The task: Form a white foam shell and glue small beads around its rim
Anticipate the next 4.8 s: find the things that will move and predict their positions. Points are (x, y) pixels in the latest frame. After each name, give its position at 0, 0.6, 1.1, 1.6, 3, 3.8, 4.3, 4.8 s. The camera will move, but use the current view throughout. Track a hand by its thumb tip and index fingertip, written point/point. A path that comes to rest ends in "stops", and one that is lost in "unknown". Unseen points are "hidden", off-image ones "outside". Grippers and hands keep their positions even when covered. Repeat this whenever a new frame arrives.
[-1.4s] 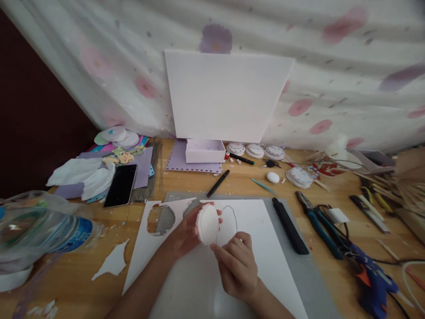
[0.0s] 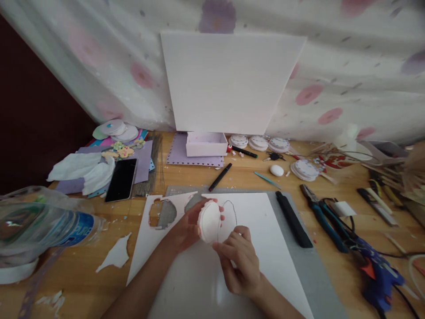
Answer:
white foam disc: (210, 222) (209, 222) (209, 219) (209, 215) (208, 225) (212, 243) (212, 242) (212, 239)
thin looped wire: (229, 208) (230, 207) (228, 203) (225, 204) (235, 224) (223, 275) stops
left hand: (199, 231)/(215, 201) (200, 229)/(214, 202) (197, 216)/(213, 202) (196, 204)/(213, 203) (195, 208)/(221, 215) (202, 228)/(228, 229) (204, 231)/(225, 226) (204, 228)/(227, 224)
right hand: (223, 252)/(214, 249) (221, 250)/(213, 251) (221, 249)/(214, 243) (222, 237)/(223, 236) (265, 221)/(251, 214) (226, 231)/(231, 226) (226, 233)/(230, 229) (231, 233)/(225, 226)

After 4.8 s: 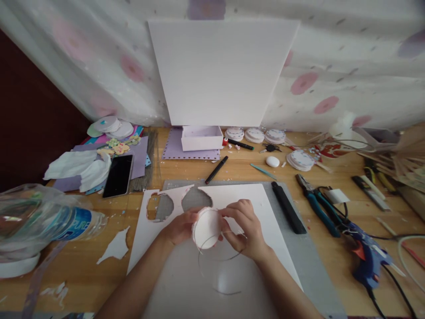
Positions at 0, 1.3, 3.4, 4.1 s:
white foam disc: (207, 228) (204, 239) (209, 218) (211, 222)
thin looped wire: (218, 258) (209, 276) (220, 238) (214, 248)
left hand: (198, 218)/(221, 214) (205, 211)/(227, 246) (208, 199)/(207, 200) (192, 195)/(193, 198)
right hand: (225, 222)/(219, 216) (220, 221)/(216, 220) (214, 206)/(214, 203) (217, 210)/(218, 211)

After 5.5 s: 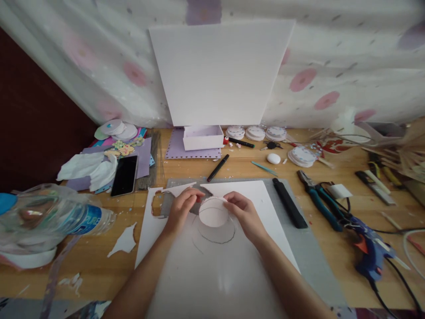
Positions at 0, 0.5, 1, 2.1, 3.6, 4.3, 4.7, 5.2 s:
white foam disc: (214, 212) (211, 208) (203, 200) (208, 207) (204, 209) (204, 209) (204, 206) (206, 206)
thin looped wire: (216, 239) (214, 231) (215, 192) (223, 190) (217, 218) (217, 217) (220, 213) (219, 205)
left hand: (195, 195)/(204, 198) (207, 206)/(207, 196) (201, 202)/(196, 194) (196, 204)/(208, 191) (193, 215)/(208, 189) (193, 217)/(208, 190) (195, 209)/(207, 187) (193, 199)/(213, 194)
right hand: (224, 202)/(224, 202) (227, 200)/(225, 191) (201, 233)/(198, 219) (225, 224)/(208, 218) (234, 201)/(220, 203) (232, 201)/(220, 203) (225, 204)/(215, 204) (224, 201)/(222, 200)

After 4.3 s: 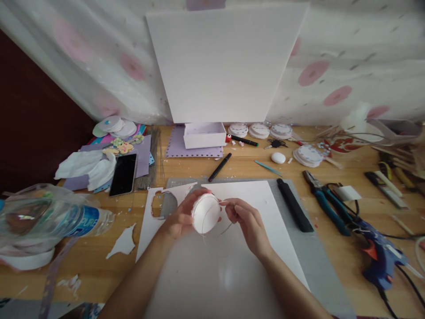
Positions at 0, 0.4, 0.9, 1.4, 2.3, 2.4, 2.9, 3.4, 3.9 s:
white foam disc: (205, 213) (205, 209) (207, 208) (213, 213) (218, 226) (219, 226) (222, 225) (212, 216) (220, 217)
thin looped wire: (219, 222) (222, 217) (221, 207) (229, 211) (227, 248) (228, 248) (229, 250) (227, 225) (236, 207)
left hand: (194, 222)/(209, 192) (196, 213)/(208, 189) (194, 202)/(215, 196) (204, 205)/(214, 206) (207, 223)/(210, 213) (210, 223)/(212, 212) (210, 224)/(211, 216) (204, 218)/(201, 211) (214, 227)/(210, 217)
right hand: (235, 205)/(222, 206) (227, 207)/(217, 207) (227, 204)/(224, 203) (241, 214)/(241, 215) (234, 226)/(227, 227) (235, 226)/(230, 229) (236, 223)/(231, 224) (301, 204)/(298, 203) (220, 255)/(216, 243)

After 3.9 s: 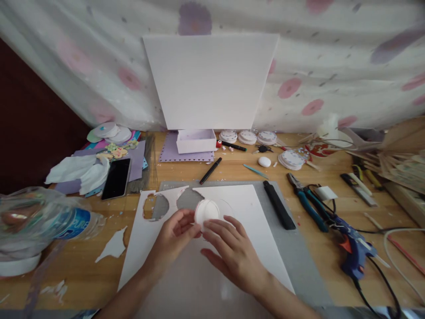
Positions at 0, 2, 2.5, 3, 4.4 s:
white foam disc: (208, 214) (189, 207) (194, 202) (196, 200) (195, 198)
thin looped wire: (222, 206) (202, 200) (212, 197) (212, 195) (211, 191)
blue hot glue gun: (355, 246) (355, 246) (354, 241) (303, 222) (235, 207)
left hand: (201, 223)/(199, 215) (186, 200)/(186, 199) (197, 204)/(189, 188) (203, 210)/(192, 191) (201, 208)/(192, 190)

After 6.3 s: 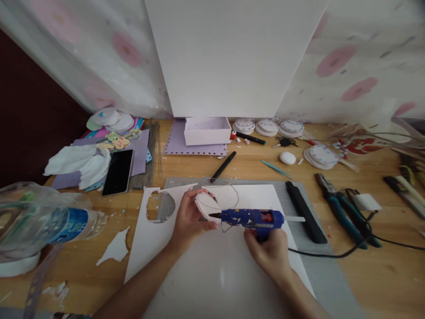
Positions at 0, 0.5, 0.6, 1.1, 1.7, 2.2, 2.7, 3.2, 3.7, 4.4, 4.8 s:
white foam disc: (208, 207) (207, 206) (207, 206) (207, 207) (209, 207) (203, 202) (210, 212) (218, 220) stops
thin looped wire: (230, 197) (229, 196) (228, 196) (231, 197) (231, 195) (225, 193) (234, 207) (239, 207) (240, 202) (238, 205) (238, 205)
blue hot glue gun: (254, 220) (256, 221) (256, 221) (260, 228) (256, 216) (307, 230) (368, 246) stops
left hand: (218, 229)/(204, 194) (214, 229)/(201, 193) (213, 229)/(200, 192) (214, 231)/(200, 193) (217, 227)/(203, 195) (202, 213)/(198, 186) (201, 223)/(210, 192) (210, 229)/(221, 199) stops
right hand: (249, 230)/(261, 242) (251, 230)/(261, 242) (252, 231)/(261, 241) (253, 229)/(258, 223) (243, 223)/(255, 235) unknown

